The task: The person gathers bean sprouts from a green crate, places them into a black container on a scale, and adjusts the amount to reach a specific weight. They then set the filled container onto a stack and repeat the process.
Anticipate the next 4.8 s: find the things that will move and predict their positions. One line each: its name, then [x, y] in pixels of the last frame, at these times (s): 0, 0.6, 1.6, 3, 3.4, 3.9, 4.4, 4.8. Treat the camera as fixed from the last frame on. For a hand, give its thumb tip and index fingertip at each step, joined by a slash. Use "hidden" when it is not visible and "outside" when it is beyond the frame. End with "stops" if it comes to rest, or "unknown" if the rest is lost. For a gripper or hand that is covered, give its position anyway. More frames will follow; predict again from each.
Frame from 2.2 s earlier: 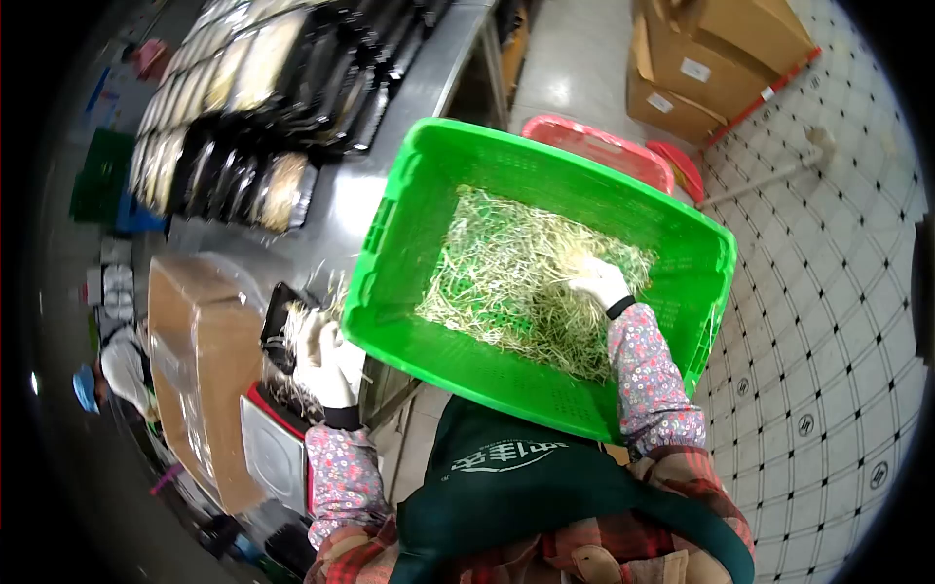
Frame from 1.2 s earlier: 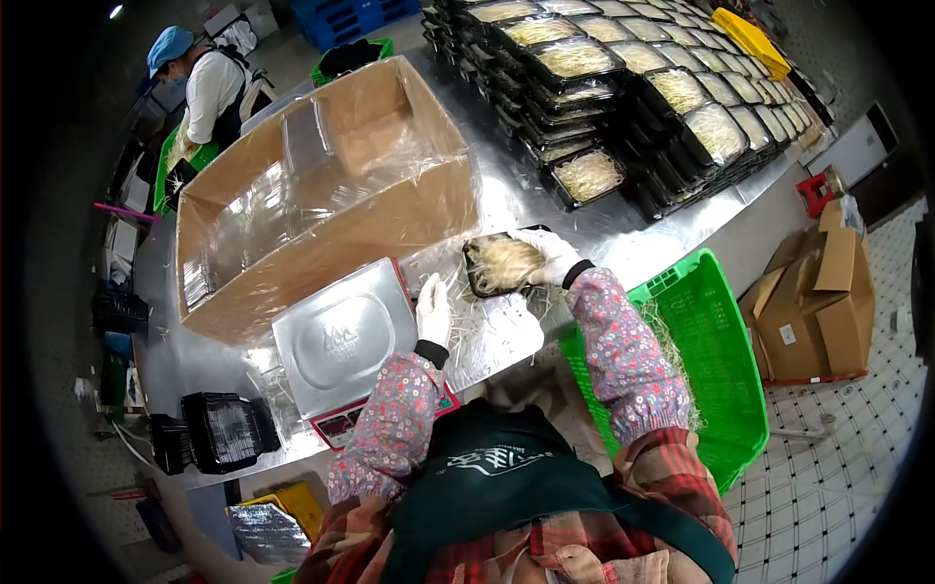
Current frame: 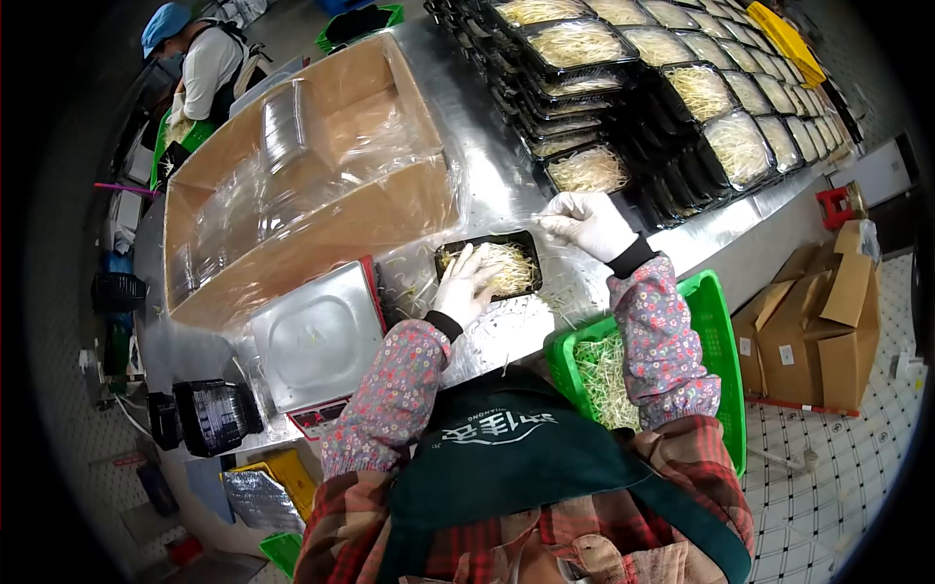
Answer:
black plastic tray: [488, 267] [486, 268] [342, 264] [442, 263] hidden hidden hidden hidden
black plastic tray: [164, 420] [164, 420] [164, 420] [146, 374] [465, 235] [455, 238] stops
handful of bean sprouts: [500, 269] [472, 271] [343, 266] [442, 265] hidden hidden hidden hidden
left hand: [487, 289]/[499, 265] [449, 287]/[449, 269] [318, 314]/[319, 296] [152, 390]/[153, 395] [459, 283]/[470, 271] [639, 418]/[682, 397] [605, 426]/[633, 420] [642, 382]/[662, 379]
right hand: [543, 226]/[544, 228] [478, 281]/[470, 259] [476, 354]/[452, 349] [538, 292]/[548, 273] [667, 403]/[687, 390] [674, 469]/[706, 470] [616, 455]/[627, 433] [662, 406]/[675, 398]

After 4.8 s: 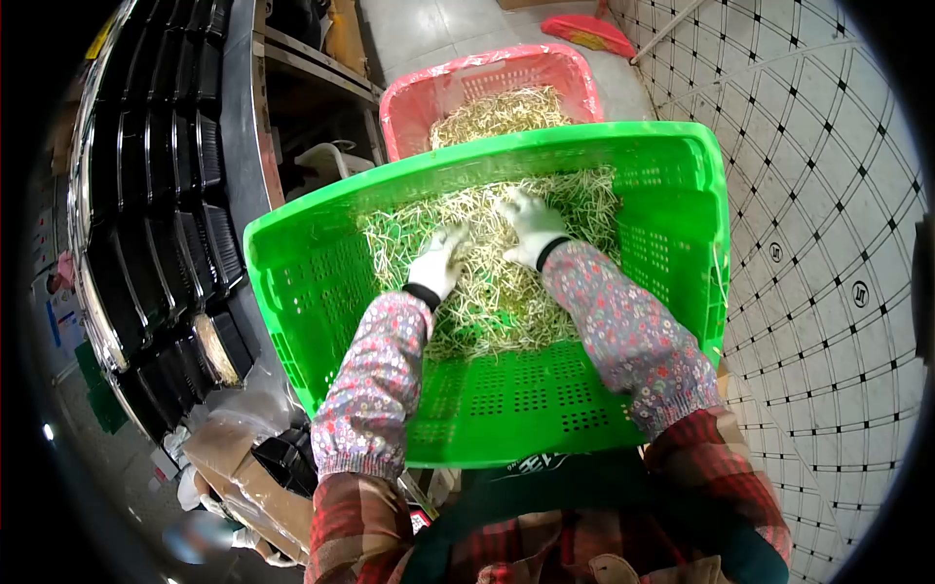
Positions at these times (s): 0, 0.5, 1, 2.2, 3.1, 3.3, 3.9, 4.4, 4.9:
left hand: [459, 265]/[463, 230] [419, 287]/[408, 267] [435, 255]/[419, 214] [463, 255]/[449, 223] [420, 265]/[397, 243] [470, 345]/[463, 307] [449, 308]/[439, 296] [464, 307]/[465, 298] [466, 326]/[456, 287]
right hand: [510, 236]/[506, 205] [501, 259]/[494, 227] [476, 247]/[456, 203] [491, 239]/[497, 216] [466, 233]/[464, 203] [471, 337]/[456, 303] [478, 301]/[476, 275] [471, 321]/[455, 285] [469, 315]/[461, 268]

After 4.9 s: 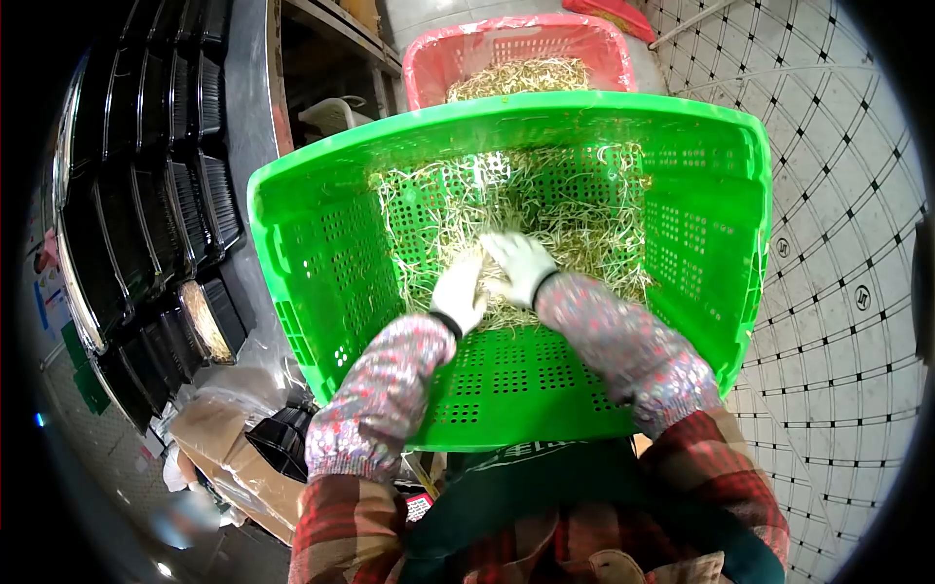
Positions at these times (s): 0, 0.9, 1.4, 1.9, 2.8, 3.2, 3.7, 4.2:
handful of bean sprouts: [482, 263] [496, 306] [488, 290] [523, 272] [291, 494] [295, 470] [296, 466] [306, 460]
left hand: [487, 296]/[479, 255] [468, 324]/[481, 294] [433, 325]/[426, 305] [311, 502]/[295, 504] [312, 480]/[300, 480] [319, 470]/[305, 473] [313, 475]/[298, 470] [344, 569]/[338, 578]
right hand: [493, 285]/[487, 234] [531, 262]/[527, 247] [515, 301]/[499, 247] [521, 281]/[513, 265] [287, 483]/[261, 487] [307, 475]/[295, 470] [306, 469]/[307, 455] [307, 458]/[293, 457]

